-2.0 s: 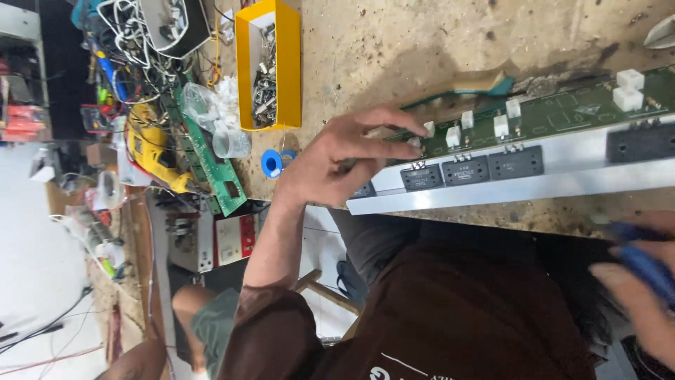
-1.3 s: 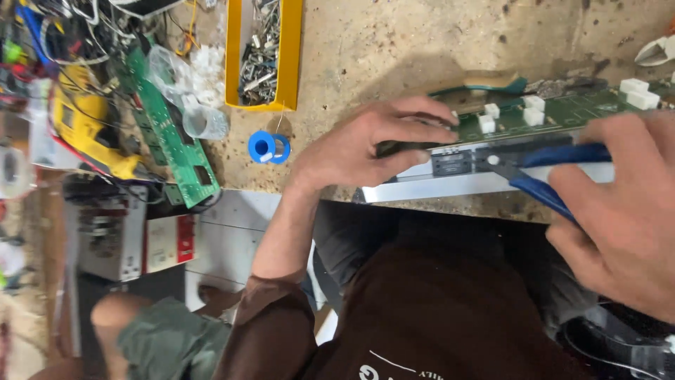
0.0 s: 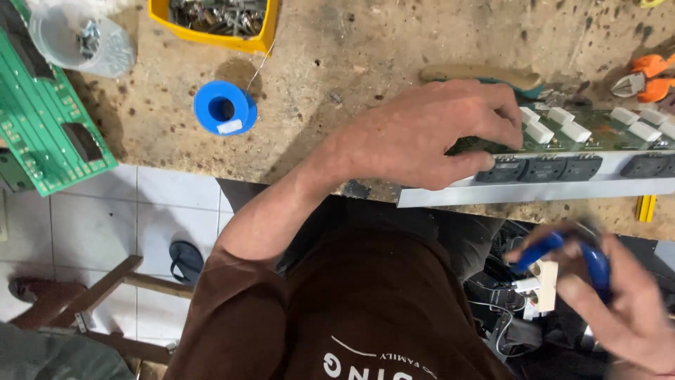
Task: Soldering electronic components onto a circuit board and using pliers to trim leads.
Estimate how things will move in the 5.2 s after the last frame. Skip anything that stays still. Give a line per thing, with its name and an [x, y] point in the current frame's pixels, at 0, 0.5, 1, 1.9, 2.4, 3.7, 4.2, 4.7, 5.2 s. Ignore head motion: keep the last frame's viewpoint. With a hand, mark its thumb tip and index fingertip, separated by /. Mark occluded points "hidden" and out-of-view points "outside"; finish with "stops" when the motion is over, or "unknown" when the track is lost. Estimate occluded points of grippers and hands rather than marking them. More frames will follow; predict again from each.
green circuit board on aluminium heatsink: [578, 156] [570, 149] [562, 149] [557, 152] [557, 151] [559, 150] stops
blue-handled flush cutters: [572, 251] [579, 208] [576, 203] [582, 197] [580, 194] [590, 193] [571, 196] [567, 194] [564, 195]
right hand: [564, 280]/[546, 264] [576, 233]/[572, 223] [571, 228]/[572, 230] [579, 219]/[621, 245] [574, 222]/[617, 230] [583, 206]/[623, 225] [561, 209]/[588, 221] [558, 205]/[589, 220] [553, 210]/[595, 225]

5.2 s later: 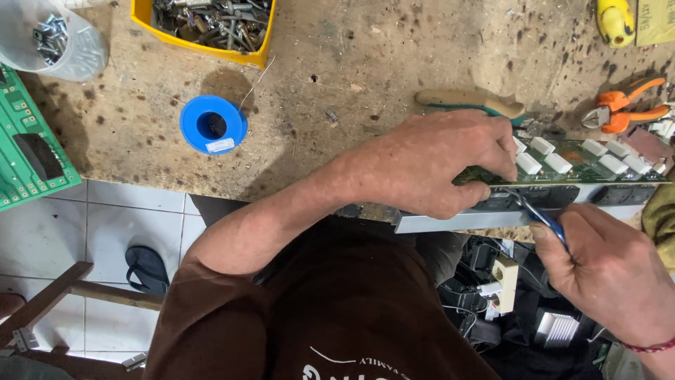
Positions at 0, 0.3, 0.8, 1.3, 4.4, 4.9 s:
blue-handled flush cutters: [546, 221] [545, 222] [569, 228] [576, 280] [640, 260] hidden
blue solder wire spool: [213, 125] [213, 125] [213, 125] [213, 125] [315, 229] [440, 255]
left hand: [487, 192]/[512, 180] [488, 193]/[512, 182] [490, 196]/[516, 181] [498, 195]/[527, 188] [386, 237]/[372, 203] [495, 272]/[522, 250]
right hand: [537, 235]/[573, 250] [529, 232]/[575, 259] [542, 233]/[584, 262] [539, 266]/[552, 271] unknown

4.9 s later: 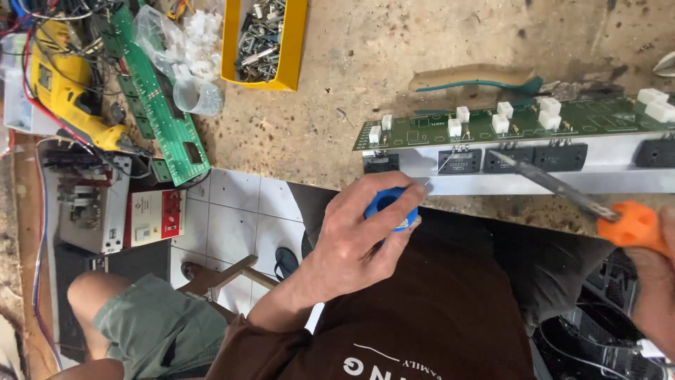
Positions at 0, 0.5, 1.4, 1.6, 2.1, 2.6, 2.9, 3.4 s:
blue solder wire spool: [391, 209] [405, 203] [411, 203] [409, 202] stops
orange-handled soldering iron: [617, 220] [611, 216] [588, 202] stops
left hand: [412, 214]/[424, 190] [419, 201]/[437, 191] [425, 199]/[443, 187] [424, 197]/[443, 186] [427, 198]/[443, 184] [425, 197]/[443, 182] stops

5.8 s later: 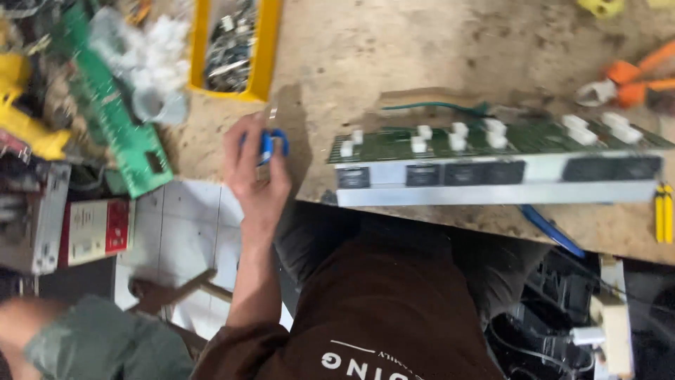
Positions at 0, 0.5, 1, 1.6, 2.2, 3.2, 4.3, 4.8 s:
green circuit board on aluminium heatsink: [504, 160] [504, 160] [504, 160] [492, 161] [498, 158] [492, 170] [499, 177] [499, 165]
blue-handled flush cutters: [548, 227] [548, 227] [548, 227] [543, 214] [526, 238] [411, 345] [489, 178] [488, 168]
blue solder wire spool: [267, 146] [280, 143] [278, 146] [274, 139] stops
left hand: [274, 137]/[261, 118] [283, 144]/[276, 119] [281, 162]/[266, 134] [375, 212]/[360, 162] [380, 204]/[366, 156] [370, 213]/[356, 179] [378, 219]/[374, 192] [379, 210]/[379, 184]

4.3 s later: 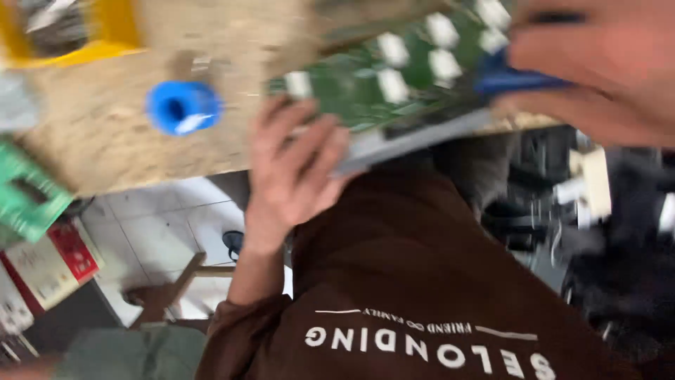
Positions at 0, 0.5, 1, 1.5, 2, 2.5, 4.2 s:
green circuit board on aluminium heatsink: [490, 63] [490, 46] [491, 56] [491, 56] [494, 56] [492, 58] [497, 39]
blue-handled flush cutters: [512, 74] [515, 60] [492, 64] [488, 62] [486, 64] [482, 58] hidden
left hand: [360, 173]/[343, 139] [359, 162]/[348, 128] [355, 160]/[337, 133] [359, 160]/[337, 137] [345, 152]/[339, 135] [353, 159]/[334, 132] [373, 154]/[338, 99]
right hand: [505, 108]/[529, 69] [496, 110]/[530, 50] [493, 109]/[513, 56] [489, 99]/[502, 55] [482, 96]/[501, 59] [497, 95]/[510, 49] unknown

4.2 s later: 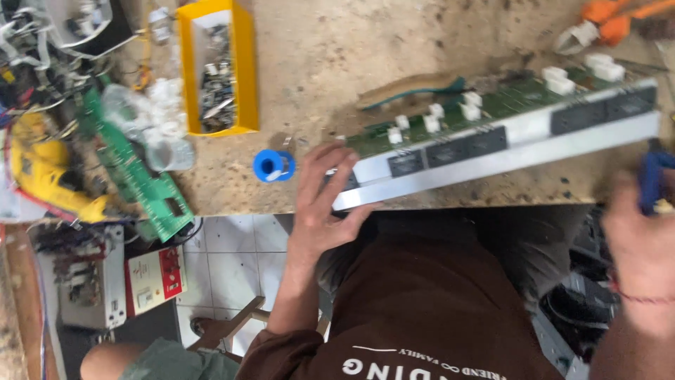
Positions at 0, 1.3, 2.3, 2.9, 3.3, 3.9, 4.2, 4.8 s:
green circuit board on aluminium heatsink: [487, 131] [476, 136] [476, 139] [476, 152] [478, 152] [478, 151] [475, 150] [474, 147]
left hand: [379, 201]/[357, 162] [342, 216]/[314, 175] [352, 210]/[324, 170] [345, 226]/[341, 201] [344, 215]/[339, 200] [348, 214]/[339, 199] [346, 219]/[336, 192] [347, 223]/[334, 187]

